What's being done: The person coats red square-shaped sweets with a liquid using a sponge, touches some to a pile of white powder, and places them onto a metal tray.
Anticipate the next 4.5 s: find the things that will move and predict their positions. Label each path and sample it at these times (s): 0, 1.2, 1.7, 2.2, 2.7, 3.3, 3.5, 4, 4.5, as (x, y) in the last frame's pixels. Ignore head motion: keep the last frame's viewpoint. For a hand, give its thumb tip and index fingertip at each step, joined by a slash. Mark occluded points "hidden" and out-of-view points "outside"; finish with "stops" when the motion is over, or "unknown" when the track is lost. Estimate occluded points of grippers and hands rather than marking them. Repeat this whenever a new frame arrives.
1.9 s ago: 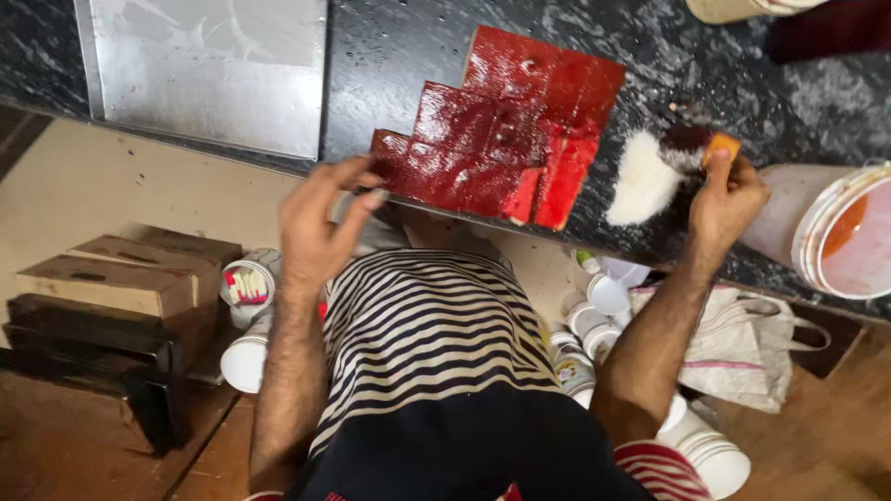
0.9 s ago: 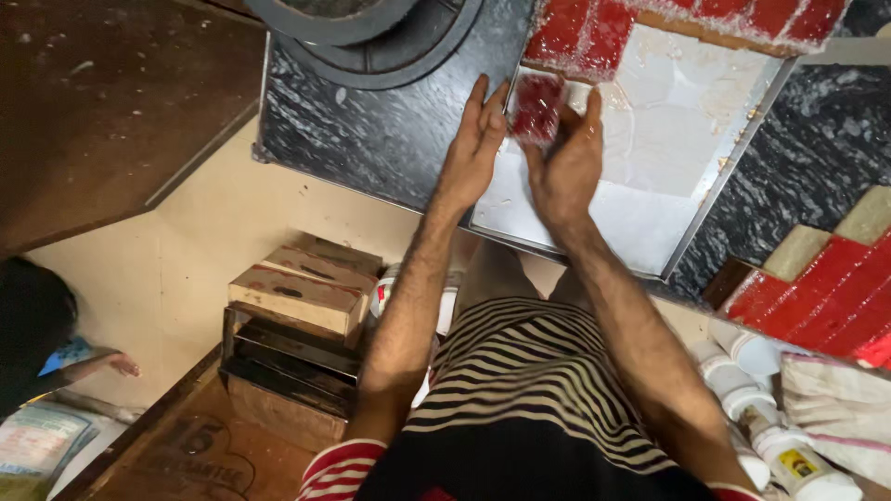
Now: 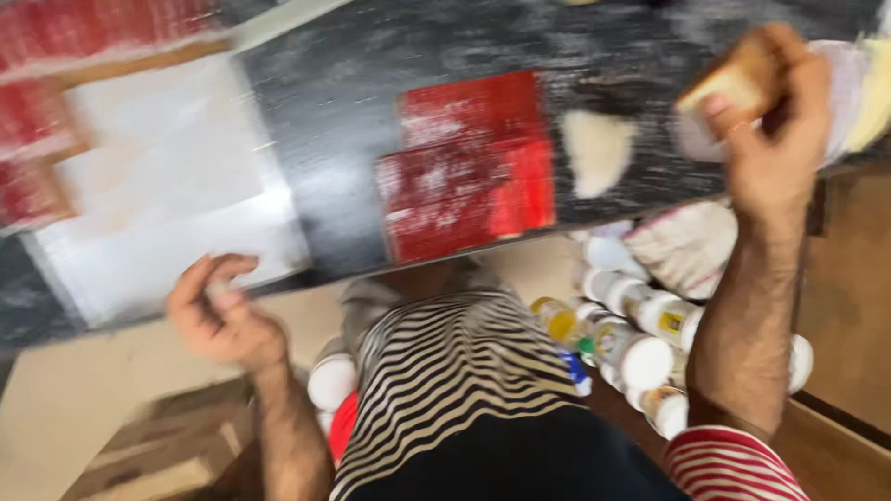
red-topped square cake piece: (732, 89) (866, 94) (782, 90) (792, 83) outside outside outside (870, 75) (864, 69)
left hand: (228, 284)/(204, 263) (523, 249)/(503, 222) (548, 253)/(543, 234) (557, 255)/(551, 237) (571, 245)/(563, 224) (580, 247)/(574, 220) (580, 248)/(573, 217) (564, 251)/(553, 217) (484, 254)/(472, 226)
right hand: (715, 106)/(766, 42) (780, 93)/(789, 52) (703, 102)/(724, 71) (713, 101)/(725, 79) outside/(846, 49) outside/(861, 38) outside/(855, 40) outside/(843, 37) outside/(855, 41)

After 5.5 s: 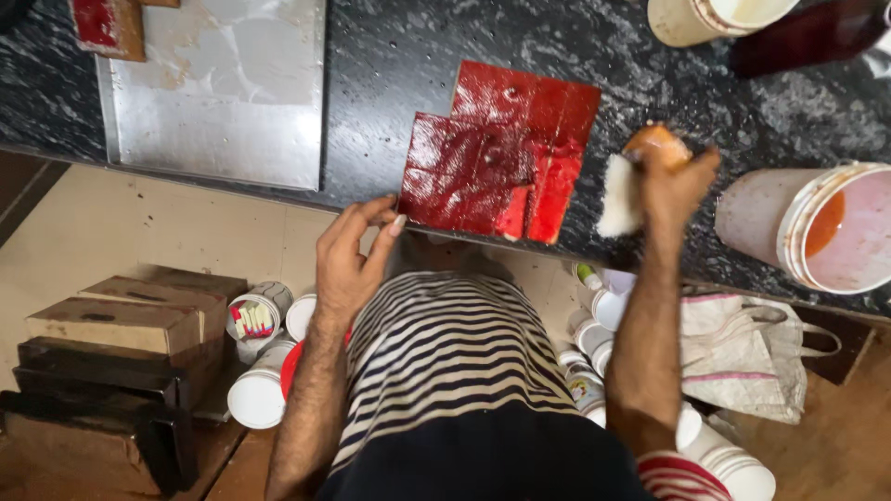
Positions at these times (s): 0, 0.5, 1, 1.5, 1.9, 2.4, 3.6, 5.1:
red-topped square cake piece: (656, 147) (647, 144) (145, 90) (156, 71) (92, 58) stops
red-topped square cake piece: (426, 142) (426, 142) (426, 142) (426, 142) (432, 127) (582, 65) outside outside
left hand: (398, 221)/(391, 197) (265, 199)/(245, 172) (150, 76)/(138, 56) (226, 99)/(216, 61) (77, 161)/(56, 132) (347, 217)/(324, 186) (663, 208)/(619, 130) (674, 239)/(691, 196)
right hand: (658, 141)/(701, 144) (636, 157)/(695, 143) (217, 125)/(264, 65) (264, 131)/(296, 68) (445, 149)/(473, 123) (567, 132)/(608, 58) outside outside/(890, 190)

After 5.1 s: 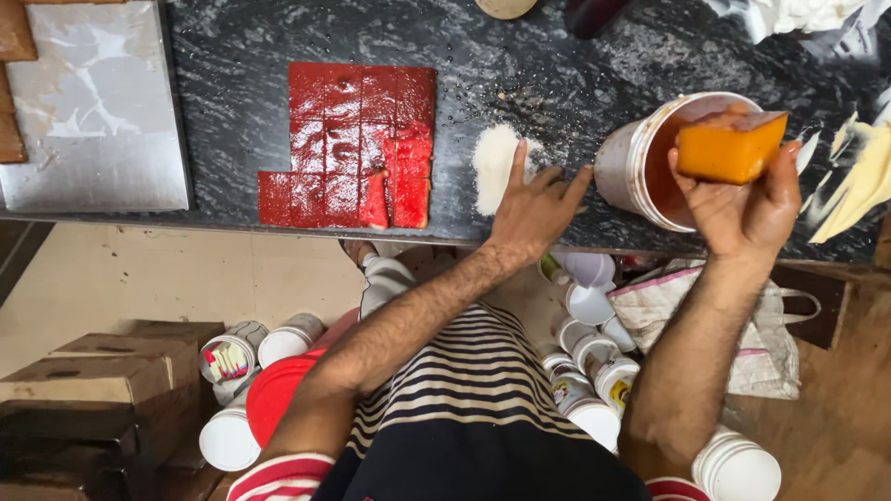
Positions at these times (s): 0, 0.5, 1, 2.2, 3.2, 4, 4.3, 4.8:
red-topped square cake piece: (731, 146) (708, 155) (747, 152) (555, 127) (184, 133) (80, 82) (80, 82) hidden
red-topped square cake piece: (276, 198) (276, 198) (276, 198) (276, 198) (276, 198) (302, 177) (312, 170) (725, 177)
white plastic syrup bucket: (675, 163) (675, 163) (675, 163) (675, 163) (675, 163) (675, 163) (675, 163) (709, 174)
left hand: (578, 211)/(584, 168) (565, 197)/(588, 154) (524, 266)/(539, 213) (395, 261)/(391, 212) (88, 171)/(66, 153) outside (124, 173)/(92, 138) (700, 207)/(639, 166)
right hand: (797, 155)/(747, 126) (761, 144)/(723, 120) (807, 140)/(759, 124) (560, 131)/(598, 130) (213, 136)/(237, 90) (312, 227)/(275, 151) (366, 214)/(368, 153) (721, 181)/(763, 148)

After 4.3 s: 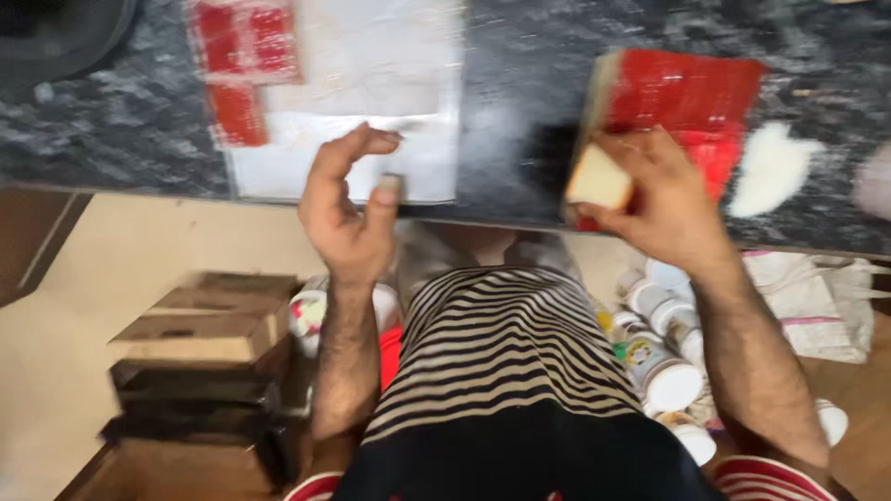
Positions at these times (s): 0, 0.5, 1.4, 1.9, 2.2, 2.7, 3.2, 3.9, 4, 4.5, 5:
red-topped square cake piece: (601, 178) outside outside outside outside outside outside outside outside (789, 102) (776, 108)
white plastic syrup bucket: (876, 181) outside outside outside outside outside outside stops
left hand: (382, 179)/(352, 137) outside/(865, 158) (872, 222)/(845, 139) (858, 228)/(848, 145) (864, 230)/(848, 146) (877, 209)/(843, 127) (764, 212)/(753, 172) (776, 205)/(770, 134) (755, 195)/(759, 162) (717, 260)/(725, 218) (717, 262)/(730, 209)
right hand: (590, 215)/(604, 146) outside outside (870, 172)/outside (870, 175)/outside outside outside outside outside (747, 97)/(805, 78) (772, 104)/(806, 100)

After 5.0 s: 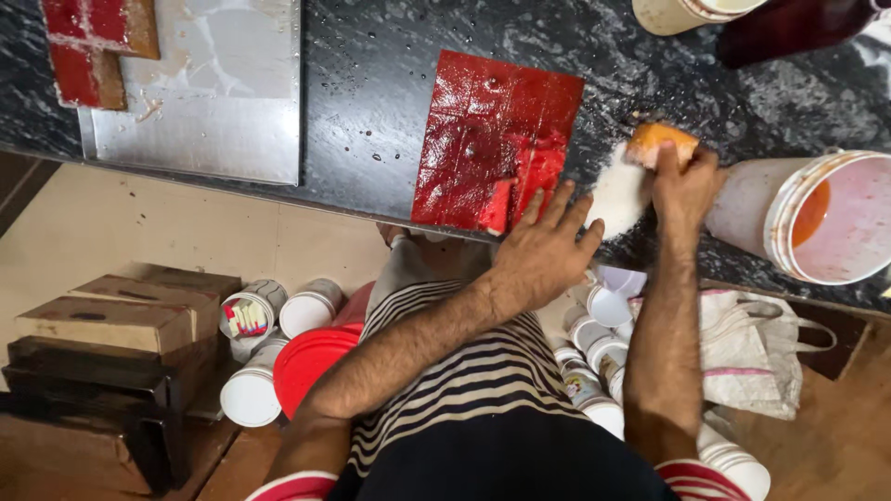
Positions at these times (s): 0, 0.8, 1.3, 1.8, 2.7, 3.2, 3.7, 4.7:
red-topped square cake piece: (661, 145) (397, 122) (149, 101) (133, 93) stops
red-topped square cake piece: (452, 84) (452, 84) (452, 84) (452, 84) outside (792, 220) (816, 217) (883, 231)
left hand: (582, 272)/(596, 223) (220, 179)/(194, 150) (226, 140)/(154, 70) (177, 165)/(100, 107) (782, 265)/(751, 179) (742, 266)/(752, 193) (736, 264)/(740, 186) (749, 259)/(748, 174)

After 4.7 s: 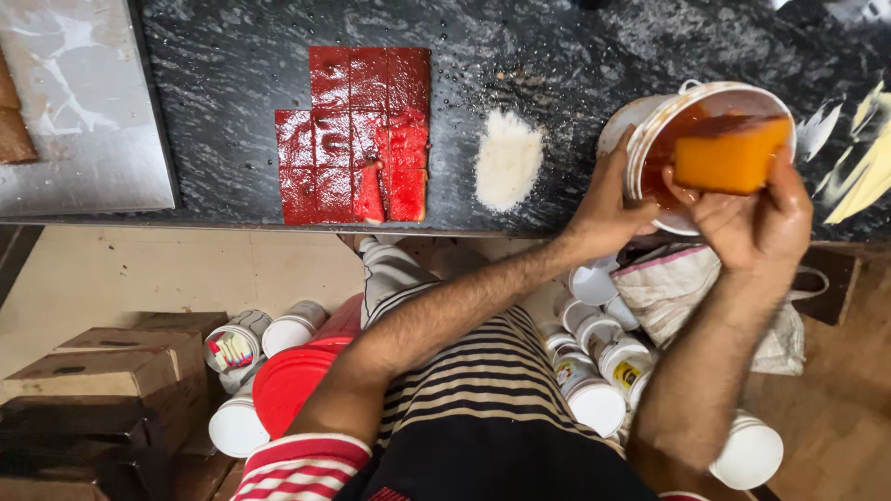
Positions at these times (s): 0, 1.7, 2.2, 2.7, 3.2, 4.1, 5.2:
red-topped square cake piece: (729, 153) (567, 105) (557, 111) (550, 123) (354, 116) (120, 56) hidden
red-topped square cake piece: (330, 78) (330, 78) (330, 78) (330, 78) (330, 78) (330, 78) (724, 150)
white plastic syrup bucket: (693, 153) (736, 161) (736, 161) (736, 161) (736, 161) (736, 161) (716, 178)
left hand: (655, 208)/(633, 122) (508, 329)/(516, 269) (467, 324)/(474, 262) (442, 308)/(446, 242) (336, 311)/(346, 245) (161, 292)/(179, 223) (671, 227)/(652, 149)
right hand: (789, 157)/(744, 116) (566, 112)/(626, 64) (556, 111)/(596, 100) (552, 121)/(584, 120) (364, 120)/(377, 78) (287, 143)/(289, 83) (677, 190)/(706, 166)

